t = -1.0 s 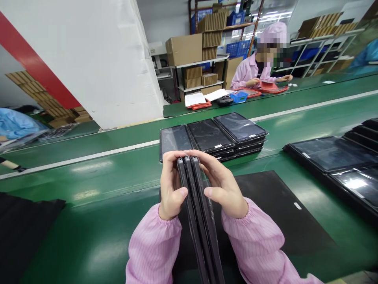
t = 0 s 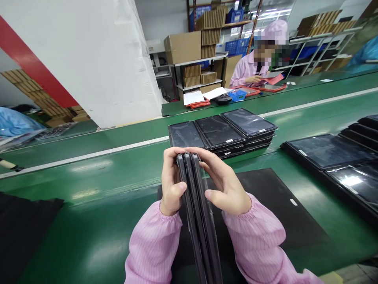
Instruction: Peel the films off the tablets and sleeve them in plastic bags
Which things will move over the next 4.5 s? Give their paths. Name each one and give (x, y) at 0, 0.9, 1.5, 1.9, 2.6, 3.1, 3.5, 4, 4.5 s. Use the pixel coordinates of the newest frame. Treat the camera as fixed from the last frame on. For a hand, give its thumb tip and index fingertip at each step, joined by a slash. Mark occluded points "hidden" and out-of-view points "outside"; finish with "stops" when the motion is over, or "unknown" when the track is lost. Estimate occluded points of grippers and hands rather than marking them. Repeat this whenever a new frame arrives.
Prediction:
stack of three black tablets: (198, 217) (202, 217) (204, 214) (206, 212) (210, 211) (210, 212) (206, 215) (207, 219) (204, 217)
left hand: (189, 183)/(185, 152) (193, 185)/(190, 153) (197, 185)/(192, 153) (199, 184)/(193, 154) (207, 184)/(198, 154) (203, 187)/(193, 155) (200, 195)/(194, 157) (203, 194)/(194, 157) (196, 191)/(190, 152)
right hand: (203, 194)/(189, 150) (205, 183)/(195, 152) (207, 192)/(197, 151) (209, 195)/(197, 151) (215, 192)/(199, 151) (211, 179)/(197, 151) (207, 187)/(198, 153) (208, 189)/(197, 156) (207, 185)/(192, 151)

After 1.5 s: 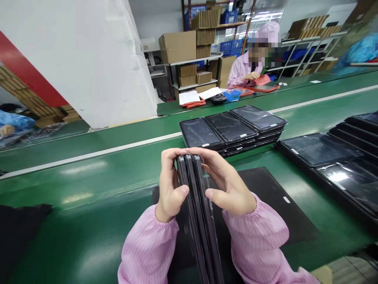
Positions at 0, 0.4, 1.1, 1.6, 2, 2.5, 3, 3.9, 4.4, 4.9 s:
stack of three black tablets: (198, 218) (201, 215) (205, 214) (204, 215) (200, 219) (201, 222) (198, 221) (199, 226) (201, 227) (206, 232)
left hand: (191, 187)/(186, 154) (193, 185)/(187, 155) (201, 186)/(192, 155) (197, 189)/(187, 156) (193, 197)/(188, 158) (197, 197)/(188, 158) (190, 194)/(184, 153) (194, 200)/(190, 163) (200, 206)/(195, 167) (198, 195)/(196, 173)
right hand: (202, 193)/(190, 152) (204, 197)/(191, 152) (210, 193)/(193, 152) (206, 180)/(191, 152) (202, 189)/(191, 154) (202, 190)/(191, 157) (201, 186)/(186, 152) (193, 195)/(186, 155) (194, 192)/(189, 160) (196, 192)/(192, 167)

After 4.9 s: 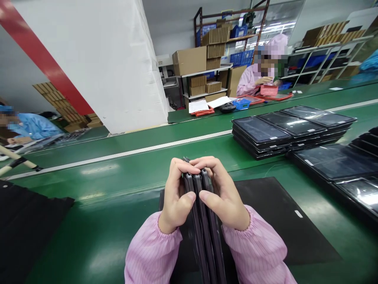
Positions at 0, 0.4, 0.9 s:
right hand: (197, 192)/(195, 170) (203, 183)/(191, 168) (207, 187)/(197, 168)

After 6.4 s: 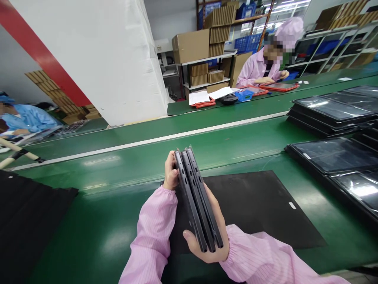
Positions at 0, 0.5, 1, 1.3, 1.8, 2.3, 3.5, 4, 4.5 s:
stack of three black tablets: (198, 200) (202, 196) (210, 188) (209, 191) (207, 193) (208, 199) (208, 211) (196, 206) (196, 209)
left hand: (191, 172)/(184, 158) (180, 164)/(185, 158) (185, 163)/(186, 158) (184, 163)/(187, 158) (183, 165)/(187, 157) (182, 167)/(187, 158) (181, 173)/(187, 162) unknown
right hand: (185, 230)/(206, 184) (190, 222)/(210, 179) unknown

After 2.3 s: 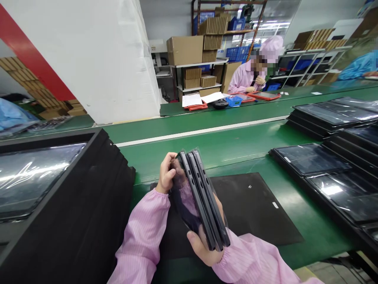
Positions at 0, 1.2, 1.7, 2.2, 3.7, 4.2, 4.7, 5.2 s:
stack of three black tablets: (200, 201) (199, 213) (187, 208) (187, 211) (194, 205) (196, 209) (197, 211) (197, 217)
right hand: (192, 226)/(214, 189) (184, 238)/(210, 202) (187, 238)/(186, 171) (186, 214)/(182, 169) (189, 218)/(189, 163) (194, 216)/(189, 166) (196, 222)/(190, 169) (194, 238)/(186, 174)

